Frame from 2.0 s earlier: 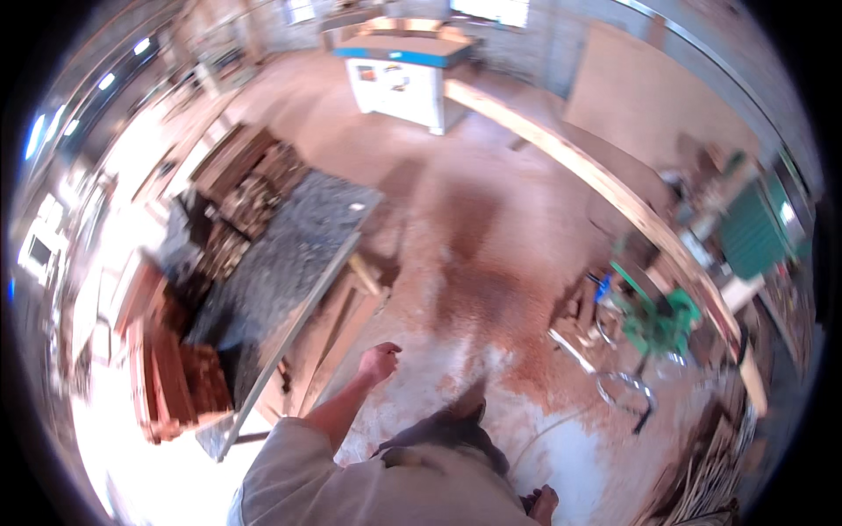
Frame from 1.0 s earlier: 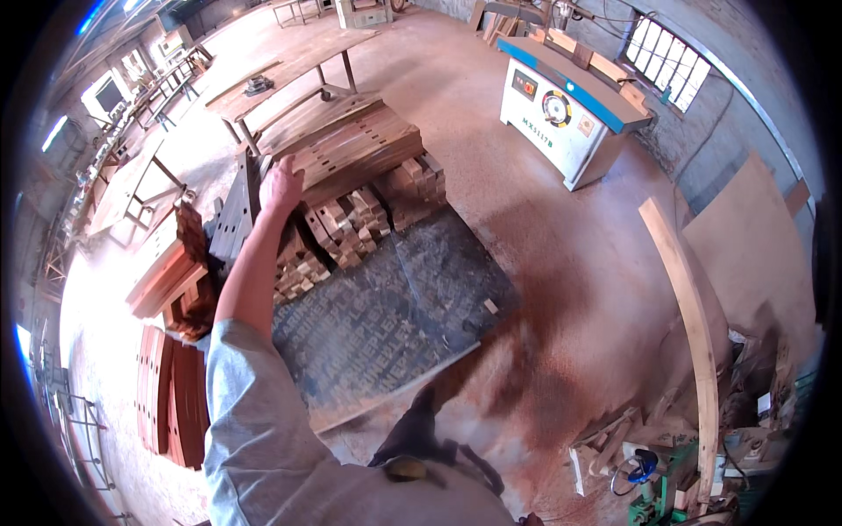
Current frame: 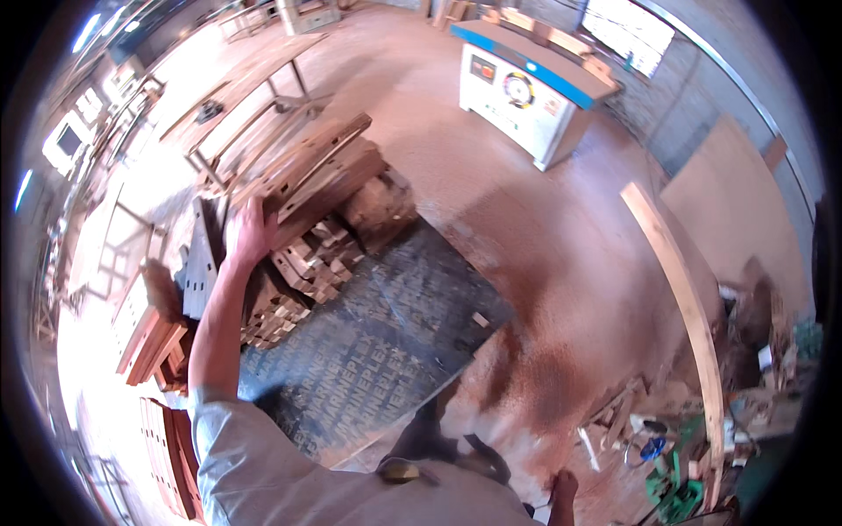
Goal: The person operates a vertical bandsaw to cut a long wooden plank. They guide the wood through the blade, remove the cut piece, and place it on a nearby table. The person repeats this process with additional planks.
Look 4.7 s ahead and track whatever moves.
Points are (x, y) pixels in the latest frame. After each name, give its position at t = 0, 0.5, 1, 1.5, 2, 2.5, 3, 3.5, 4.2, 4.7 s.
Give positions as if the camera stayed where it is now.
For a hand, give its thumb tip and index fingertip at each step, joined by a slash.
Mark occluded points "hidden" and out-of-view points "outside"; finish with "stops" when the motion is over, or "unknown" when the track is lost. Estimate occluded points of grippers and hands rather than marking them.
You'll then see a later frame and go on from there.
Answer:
slotted wooden slat: (300, 160) (626, 421) (648, 484) (687, 430) (697, 401) (682, 398) (666, 398) (673, 398) (693, 389) (694, 398)
metal air blow gun: hidden hidden outside outside outside outside outside (706, 521) outside outside
left hand: (271, 214)/(262, 201) (562, 421)/(584, 417) (628, 462)/(626, 455) (690, 393)/(688, 396) (701, 370)/(699, 370) (683, 393)/(684, 395) (659, 399)/(660, 398) (673, 395)/(674, 395) (704, 378)/(702, 373) (707, 371)/(704, 371)
right hand: (561, 470)/(556, 475) (626, 430)/(620, 420) (657, 492)/(655, 484) (687, 485)/(683, 477) outside outside outside (702, 523)/(699, 522) outside outside

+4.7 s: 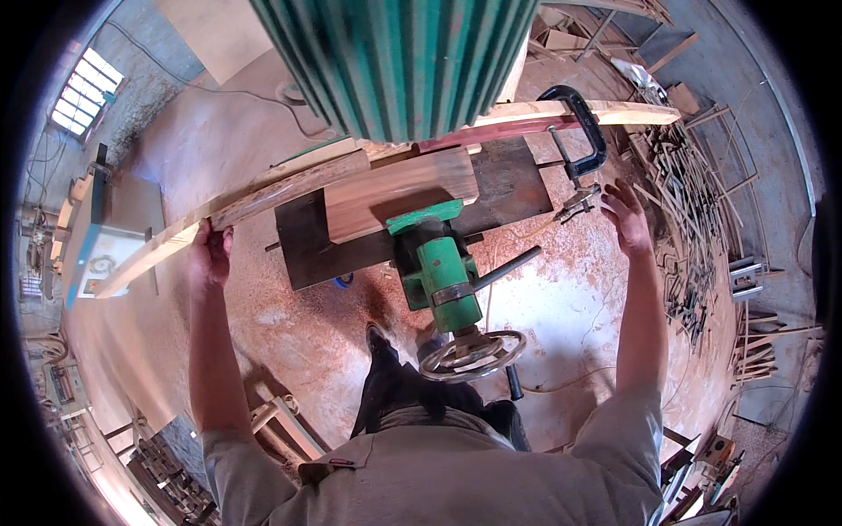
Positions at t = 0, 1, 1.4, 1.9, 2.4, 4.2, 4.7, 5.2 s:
slotted wooden slat: (287, 188) (325, 174) (332, 173) stops
black clamp lever: (507, 268) (507, 268) (507, 268) (509, 269) (377, 288) (376, 297) stops
left hand: (205, 222)/(213, 217) (259, 204)/(265, 204) (264, 201)/(271, 200) stops
right hand: (611, 196)/(614, 182) (580, 279)/(575, 267) (558, 272)/(554, 259) (557, 259)/(543, 252) (339, 301)/(366, 298) unknown

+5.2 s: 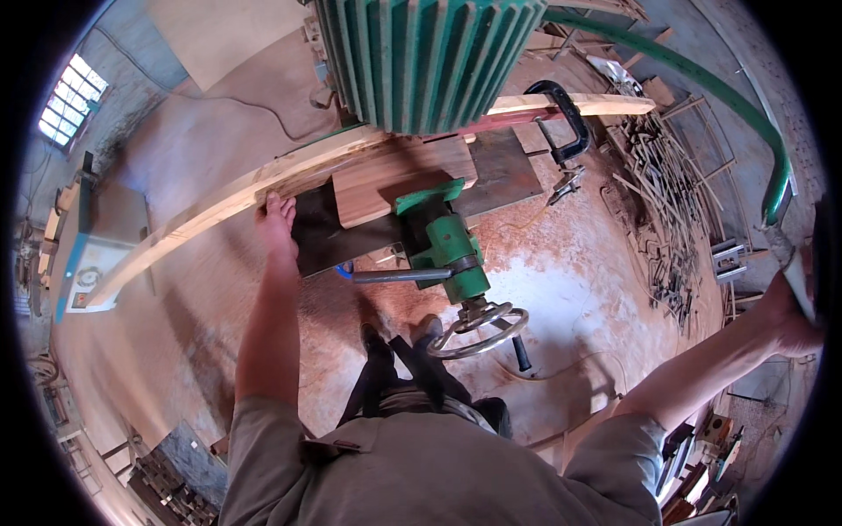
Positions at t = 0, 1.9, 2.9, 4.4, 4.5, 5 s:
slotted wooden slat: (337, 162) (340, 162) (331, 166) (293, 184) (303, 175) (325, 170)
left hand: (273, 193)/(277, 195) (281, 188)/(285, 192) (267, 195)/(278, 194) (209, 233)/(216, 227) (219, 216)/(225, 209) (248, 198)/(254, 196)

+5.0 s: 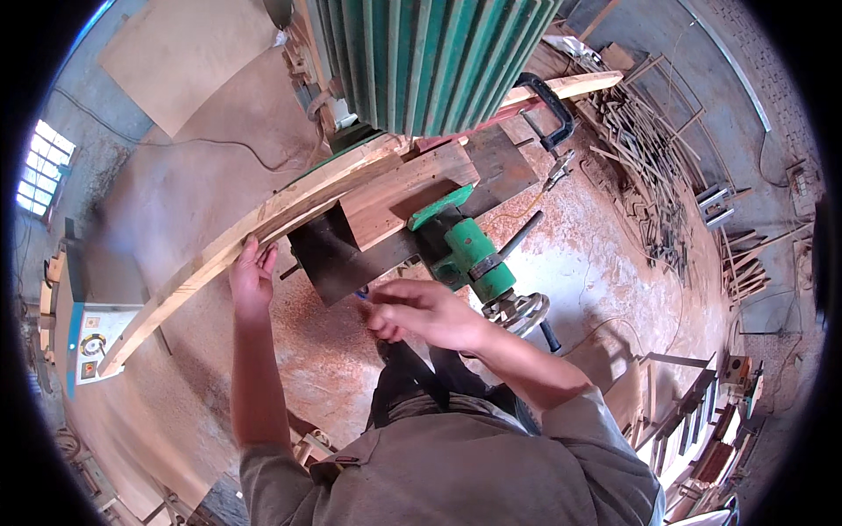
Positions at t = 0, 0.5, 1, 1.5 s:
slotted wooden slat: (324, 196) (340, 186) stops
black clamp lever: (521, 234) (521, 234) (519, 238) (475, 247)
left hand: (251, 238)/(256, 235) (273, 228)/(276, 227) stops
right hand: (386, 305)/(372, 299) (564, 245)/(552, 238) (552, 204)/(531, 210) (474, 211)/(468, 242)

